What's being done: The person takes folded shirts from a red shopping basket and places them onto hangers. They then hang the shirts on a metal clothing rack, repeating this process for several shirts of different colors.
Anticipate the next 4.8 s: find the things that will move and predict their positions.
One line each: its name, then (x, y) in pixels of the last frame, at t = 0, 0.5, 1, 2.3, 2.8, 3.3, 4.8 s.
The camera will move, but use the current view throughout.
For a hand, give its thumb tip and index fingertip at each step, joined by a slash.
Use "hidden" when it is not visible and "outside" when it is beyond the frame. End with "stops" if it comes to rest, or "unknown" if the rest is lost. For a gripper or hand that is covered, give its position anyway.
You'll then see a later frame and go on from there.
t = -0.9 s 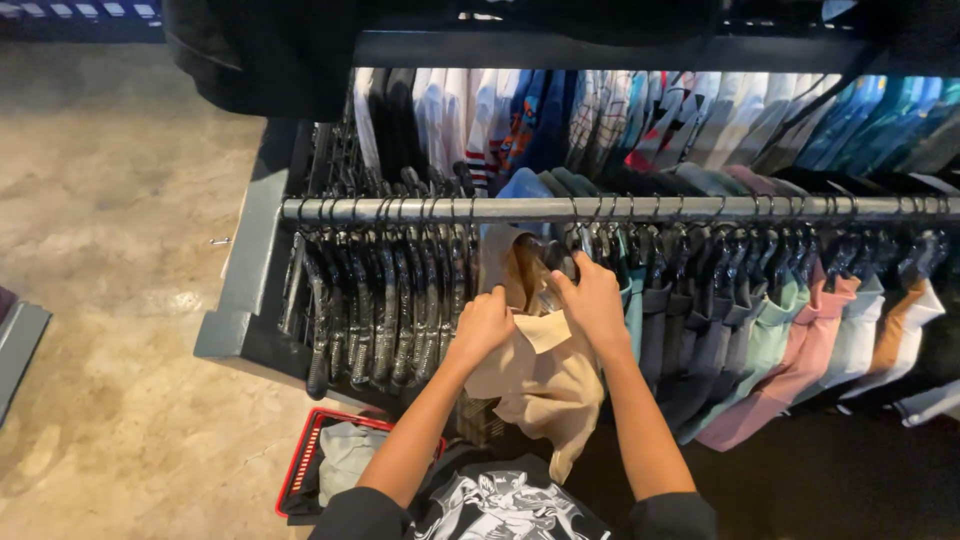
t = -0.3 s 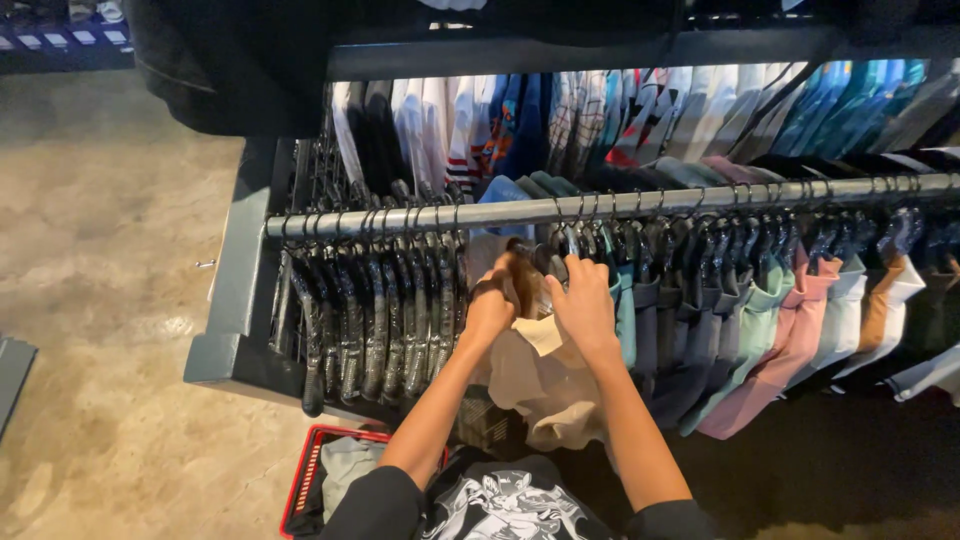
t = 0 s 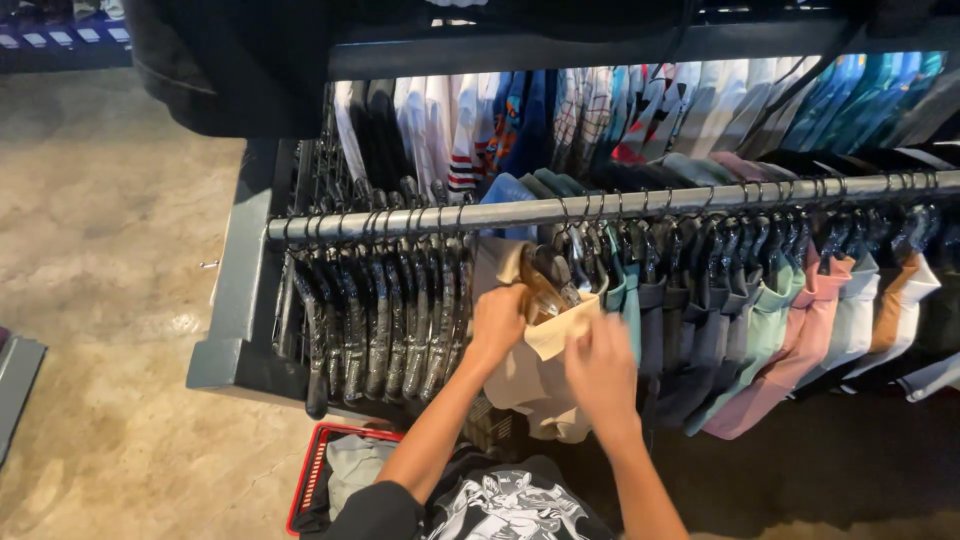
tan collared shirt: (537, 345) (578, 349) (582, 354) (590, 354) (590, 353) (587, 351) (575, 347)
black plastic hanger: (549, 270) (558, 274) (559, 276) (569, 278) (568, 277) (567, 276) (561, 269)
left hand: (515, 305)/(527, 289) (532, 360)/(543, 350) (553, 340)/(545, 330) (552, 351)/(549, 341) (565, 365)/(555, 351) (544, 344)/(541, 332) (536, 336)/(531, 333)
right hand: (573, 331)/(587, 305) (582, 355)/(596, 351) (568, 356)/(574, 343) (552, 359)/(558, 345) (558, 362)/(564, 343) (550, 352)/(562, 336) (542, 351)/(540, 345)

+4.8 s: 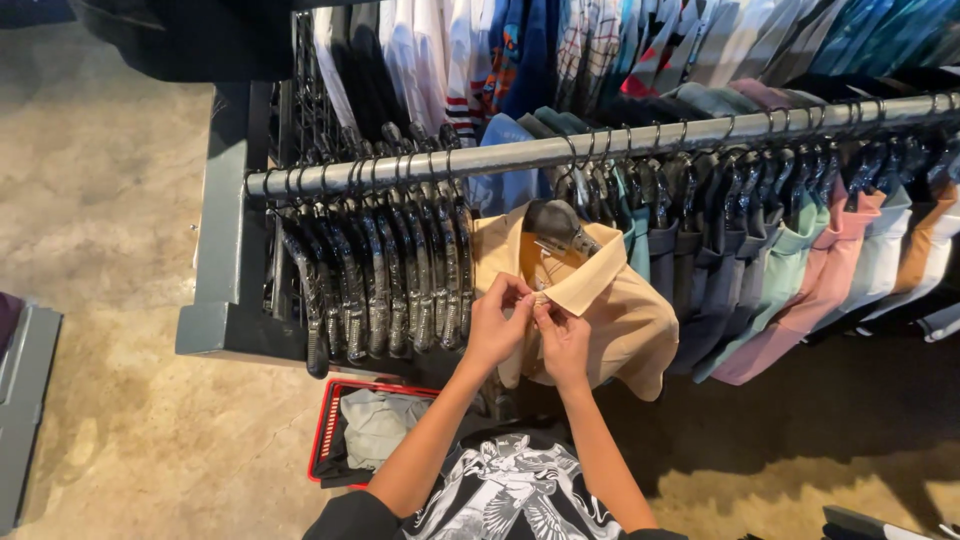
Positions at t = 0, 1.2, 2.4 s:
tan collared shirt: (570, 305) (525, 255) (484, 339)
black plastic hanger: (555, 224) (539, 210) hidden
left hand: (530, 295)/(525, 291) (533, 272)/(523, 239) (439, 502)/(406, 497)
right hand: (538, 309)/(536, 303) (569, 227)/(579, 181) (437, 427)/(422, 431)

